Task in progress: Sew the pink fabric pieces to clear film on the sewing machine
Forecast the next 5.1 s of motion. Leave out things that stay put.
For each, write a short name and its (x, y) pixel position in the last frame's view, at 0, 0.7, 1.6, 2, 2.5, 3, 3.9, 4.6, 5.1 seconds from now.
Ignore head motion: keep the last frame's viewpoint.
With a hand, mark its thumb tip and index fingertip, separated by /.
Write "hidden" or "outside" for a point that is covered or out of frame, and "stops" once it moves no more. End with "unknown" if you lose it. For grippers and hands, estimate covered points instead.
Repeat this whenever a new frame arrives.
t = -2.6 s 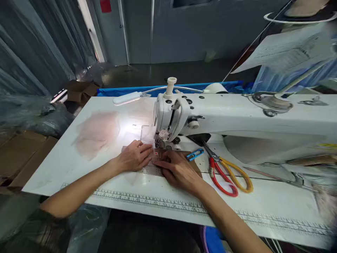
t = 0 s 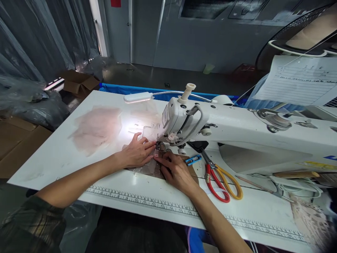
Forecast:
sheer pink fabric piece: (151, 162) (153, 159) (154, 156) (154, 155) (152, 158) (154, 154) (154, 150) (151, 146) (145, 139)
left hand: (154, 155)/(156, 147) (154, 156)/(155, 151) (154, 162)/(154, 160) (156, 159)/(153, 161) (151, 165)/(151, 165) (152, 163)/(154, 160) (155, 161)/(153, 151) (154, 159)/(154, 148) (151, 142)/(151, 133)
right hand: (164, 164)/(154, 158) (163, 161)/(155, 153) (170, 150)/(166, 151) (168, 156)/(161, 152) (164, 161)/(155, 156) (164, 158)/(156, 150) (165, 158)/(158, 151) (167, 155)/(166, 149) (171, 151)/(171, 154)

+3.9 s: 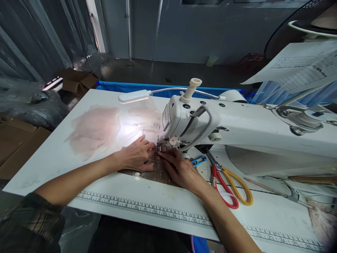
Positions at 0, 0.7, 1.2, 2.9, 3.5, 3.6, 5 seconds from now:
sheer pink fabric piece: (154, 152) (150, 148) (145, 141) hidden hidden hidden hidden
sheer pink fabric piece: hidden hidden hidden (96, 126) (139, 182) (140, 180) (145, 178)
left hand: (155, 164)/(153, 153) (155, 162)/(154, 150) (151, 144)/(150, 134) (104, 131)/(106, 133) (143, 192)/(143, 183) (136, 162)/(139, 159) (139, 156)/(146, 152)
right hand: (166, 161)/(158, 153) (168, 158)/(167, 151) (172, 153)/(172, 156) (172, 152)/(171, 149) (173, 153)/(171, 149) (172, 154)/(170, 153) unknown

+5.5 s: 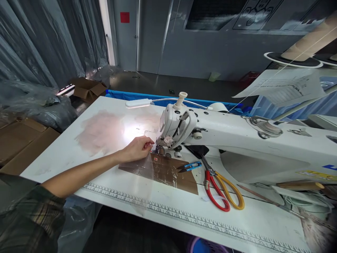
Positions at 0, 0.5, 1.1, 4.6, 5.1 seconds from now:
sheer pink fabric piece: (143, 174) (143, 175) (142, 177) (139, 165) (145, 169)
left hand: (149, 145)/(153, 146) (150, 153)/(158, 151) (151, 155)/(159, 152) (128, 145)/(132, 144) (147, 156)/(153, 164)

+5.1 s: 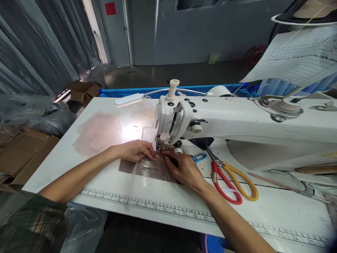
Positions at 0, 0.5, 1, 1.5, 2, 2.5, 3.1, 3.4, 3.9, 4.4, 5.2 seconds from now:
sheer pink fabric piece: (146, 169) (151, 167) (156, 164) (153, 166) (145, 162) (150, 162) (150, 160) (152, 160) (152, 165) stops
left hand: (147, 154)/(155, 162) (150, 159)/(152, 158) (146, 150)/(148, 153) (144, 150)/(151, 151) (150, 144)/(148, 142) (146, 186)/(146, 177) (148, 167)/(152, 165) (147, 163)/(153, 162) (149, 173)/(151, 171) (149, 172)/(151, 171) (150, 175)/(152, 173)
right hand: (167, 157)/(161, 153) (166, 161)/(157, 158) (173, 152)/(175, 156) (153, 160)/(151, 162) (151, 164)/(149, 157) (161, 161)/(152, 146) (163, 159)/(152, 154) (167, 167)/(158, 169) (166, 167)/(154, 165) (165, 165)/(154, 158) (166, 173)/(152, 171)

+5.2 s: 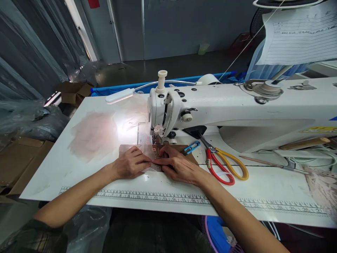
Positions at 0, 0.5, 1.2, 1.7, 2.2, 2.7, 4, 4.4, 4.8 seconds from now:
sheer pink fabric piece: (150, 160) (150, 159) (150, 161) (150, 154) (149, 155) (148, 154) (149, 152) (149, 149) (150, 153)
left hand: (149, 169)/(150, 166) (147, 175)/(150, 152) (153, 160)/(151, 148) (150, 151)/(150, 143) (149, 150)/(151, 141) (150, 150)/(152, 141) (150, 156)/(151, 151) (154, 153)/(149, 147) (150, 164)/(151, 157)
right hand: (164, 164)/(150, 164) (163, 164)/(151, 164) (163, 164)/(151, 163) (162, 158)/(151, 154) (162, 158)/(152, 153) (163, 157)/(151, 153) (161, 158)/(152, 150) (166, 149)/(159, 143) (167, 148)/(163, 147)

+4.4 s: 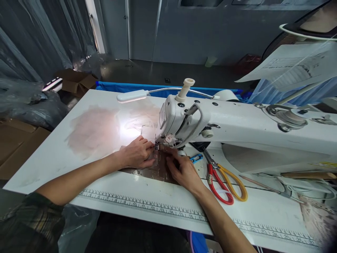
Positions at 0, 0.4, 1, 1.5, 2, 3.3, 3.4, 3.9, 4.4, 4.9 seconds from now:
left hand: (155, 159)/(151, 152) (151, 171)/(153, 164) (151, 157)/(151, 160) (154, 160)/(156, 160) (153, 154)/(156, 154) (150, 173)/(154, 162) (149, 174)/(153, 163) (147, 173)/(152, 165) (147, 172)/(151, 164) (149, 170)/(151, 159)
right hand: (169, 158)/(162, 150) (170, 157)/(165, 155) (163, 166)/(152, 159) (165, 169)/(154, 165) (162, 164)/(152, 156) (164, 169)/(154, 164) (166, 162)/(157, 154) (165, 164)/(154, 157) (163, 164)/(154, 158) (163, 161)/(155, 153)

